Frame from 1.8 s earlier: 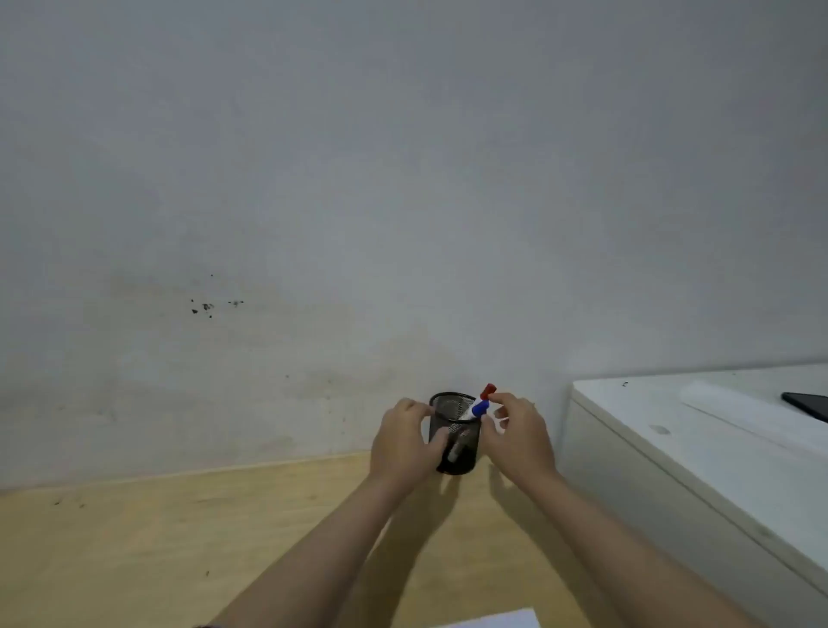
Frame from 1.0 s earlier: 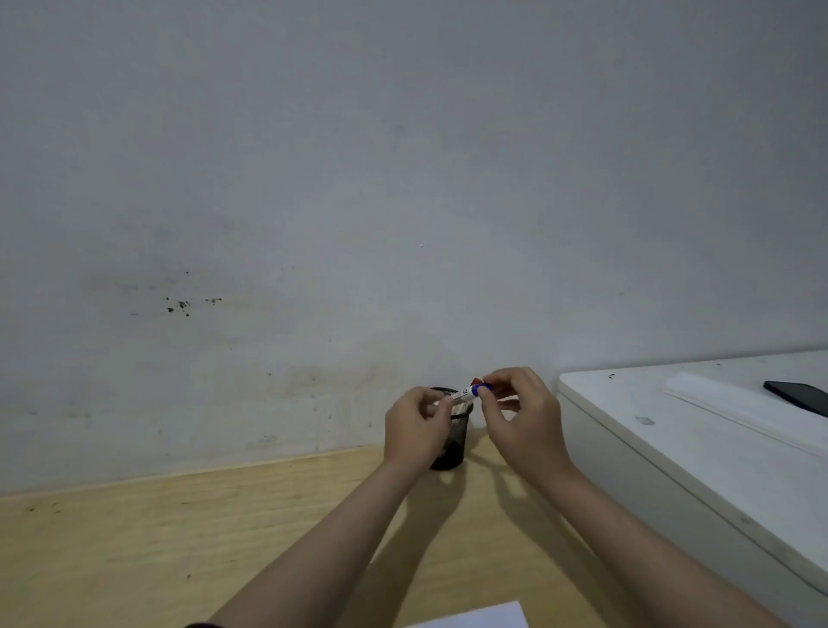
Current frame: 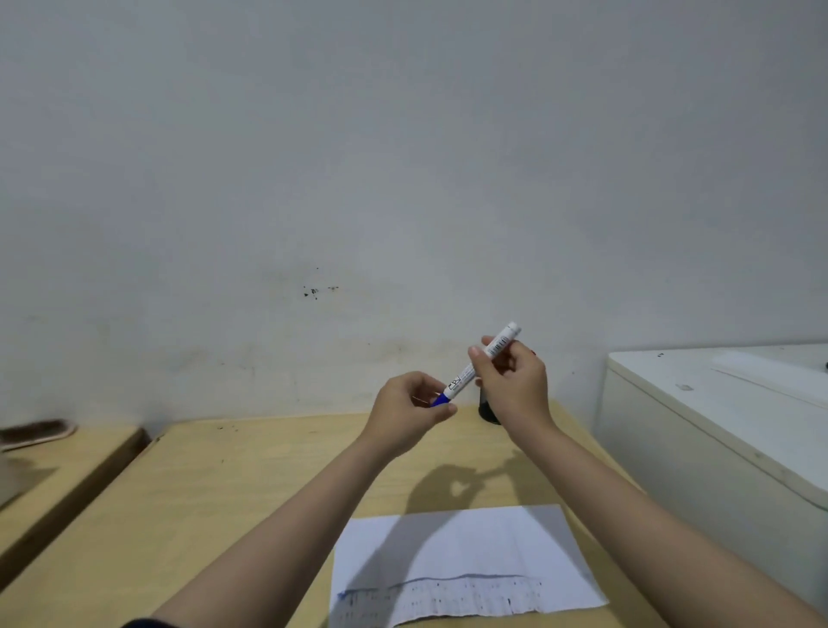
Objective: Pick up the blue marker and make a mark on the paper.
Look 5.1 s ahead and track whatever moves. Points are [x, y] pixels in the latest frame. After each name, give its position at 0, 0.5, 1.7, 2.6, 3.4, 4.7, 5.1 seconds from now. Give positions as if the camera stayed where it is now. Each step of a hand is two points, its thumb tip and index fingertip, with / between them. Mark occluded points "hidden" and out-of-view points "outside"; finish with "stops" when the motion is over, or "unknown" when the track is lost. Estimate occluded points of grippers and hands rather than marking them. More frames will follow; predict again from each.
blue marker (white barrel): [479, 364] [484, 365] [410, 471] [389, 498] [404, 491] [471, 438] [468, 410]
blue marker cap: [440, 400] [415, 417] [366, 474] [366, 474] [366, 474] [414, 435] [414, 418]
left hand: [457, 405]/[449, 395] [411, 420]/[417, 426] [348, 548]/[335, 532] [346, 549]/[340, 535] [346, 550]/[336, 541] [410, 436]/[416, 432] [412, 420]/[416, 415]
right hand: [472, 346]/[478, 343] [459, 364]/[459, 384] [372, 466]/[380, 476] [350, 496]/[372, 504] [362, 478]/[380, 491] [440, 435]/[440, 432] [440, 411]/[436, 409]

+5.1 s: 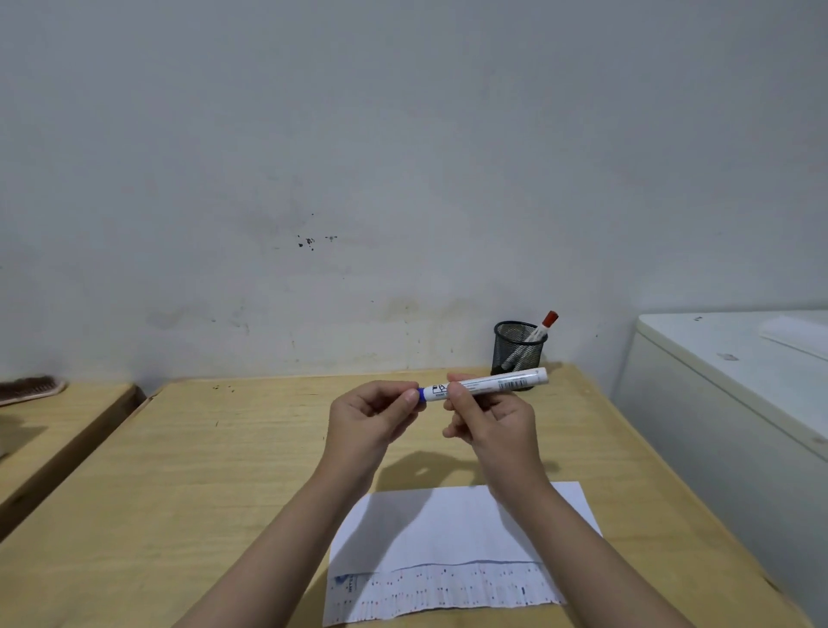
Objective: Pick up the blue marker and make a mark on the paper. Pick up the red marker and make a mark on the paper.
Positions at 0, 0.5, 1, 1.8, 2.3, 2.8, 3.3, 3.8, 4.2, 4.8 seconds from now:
blue marker (white barrel): [483, 385] [479, 378] [545, 314] [524, 346] stops
blue marker cap: [419, 395] [465, 359] [573, 282] [544, 330] stops
red marker (white barrel): [528, 344] [528, 344] hidden hidden [507, 332] [466, 377] [488, 389] [514, 406] [507, 432] [438, 443]
red marker cap: [550, 319] [550, 319] [550, 319] [541, 338] [532, 358] [478, 393] [409, 438] [391, 431] [368, 464] [367, 461]
left hand: [416, 395]/[421, 391] [478, 361]/[471, 351] [517, 331]/[507, 322] [518, 333]/[505, 338] [517, 328]/[512, 326] [444, 421]/[425, 406] [420, 445]/[424, 435] [389, 441]/[395, 440] [363, 463]/[369, 457] [349, 520]/[338, 498]
right hand: [450, 386]/[445, 383] [483, 381]/[479, 354] [563, 290]/[578, 273] [549, 307]/[545, 305] [540, 374]/[537, 363] [453, 369]/[454, 379] [419, 401]/[422, 419] [452, 417]/[456, 414] [453, 440]/[453, 437] [378, 454]/[392, 457]

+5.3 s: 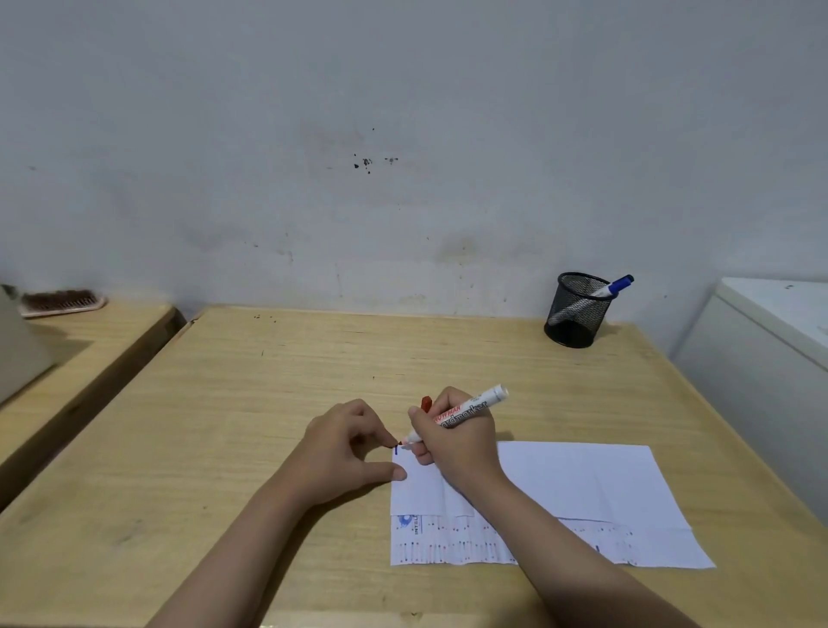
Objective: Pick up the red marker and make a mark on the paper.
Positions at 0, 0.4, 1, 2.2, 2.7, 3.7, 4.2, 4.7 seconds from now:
red marker (white barrel): [455, 416] [452, 418] [450, 417] [594, 415] [603, 408] [603, 299] [605, 290] [586, 300]
red marker cap: [426, 404] [426, 404] [426, 404] [509, 376] [537, 390] [628, 275] [642, 259] [625, 282]
left hand: [411, 475]/[397, 446] [408, 474]/[397, 446] [406, 474]/[395, 447] [501, 377]/[506, 371] [537, 398]/[537, 381] [616, 290]/[613, 268] [586, 284]/[571, 278] [585, 285]/[567, 276]
right hand: [412, 410]/[433, 423] [412, 416]/[431, 427] [415, 425]/[432, 430] [565, 405]/[555, 393] [566, 401]/[560, 389] [617, 302]/[624, 270] [624, 271]/[642, 249] [617, 265]/[617, 291]

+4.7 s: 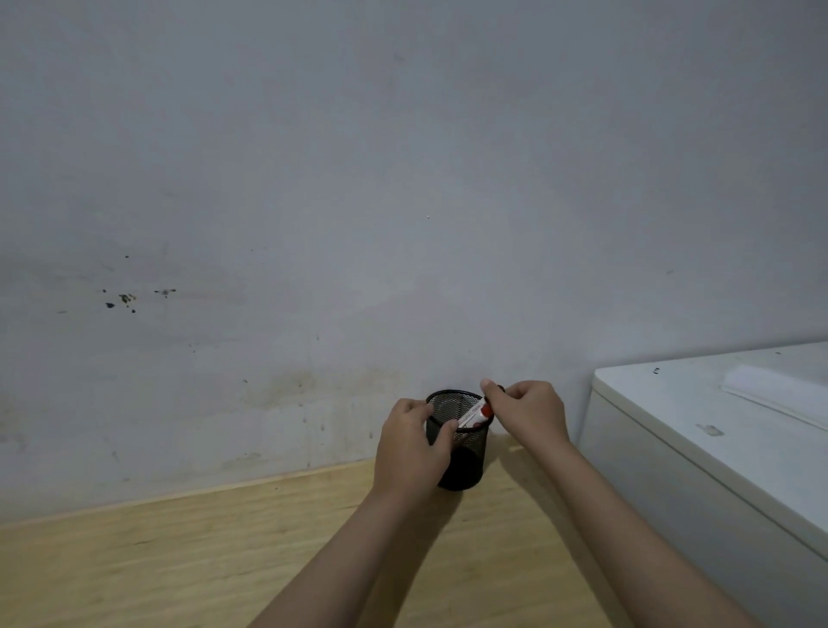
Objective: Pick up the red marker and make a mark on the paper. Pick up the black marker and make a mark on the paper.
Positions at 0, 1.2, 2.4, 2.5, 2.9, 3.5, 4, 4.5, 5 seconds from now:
black marker (white barrel): hidden [364, 552] outside outside outside outside outside outside outside
left hand: [452, 415]/[433, 402] outside outside outside outside outside outside outside outside
right hand: [485, 382]/[492, 413] [321, 543]/[329, 616] outside outside outside outside outside outside outside

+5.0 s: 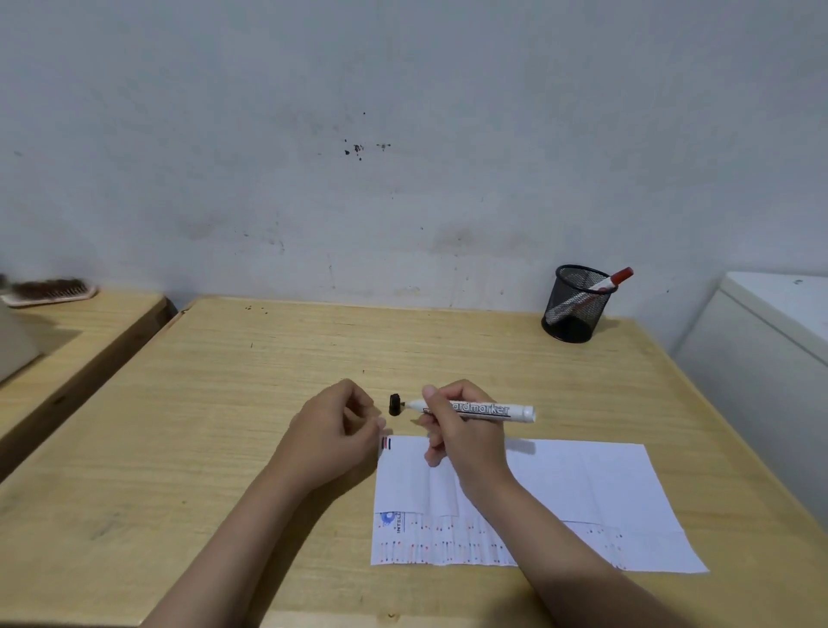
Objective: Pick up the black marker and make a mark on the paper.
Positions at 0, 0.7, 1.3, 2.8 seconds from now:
black marker (white barrel): [471, 410] [586, 410] [619, 432] [621, 262]
black marker cap: [395, 404] [464, 379] [500, 408] [673, 233]
left hand: [386, 420]/[377, 410] [454, 391]/[466, 371] [506, 421]/[499, 391] [582, 283]/[565, 273]
right hand: [425, 388]/[430, 409] [524, 393]/[530, 387] [529, 420]/[536, 403] [653, 235]/[681, 222]

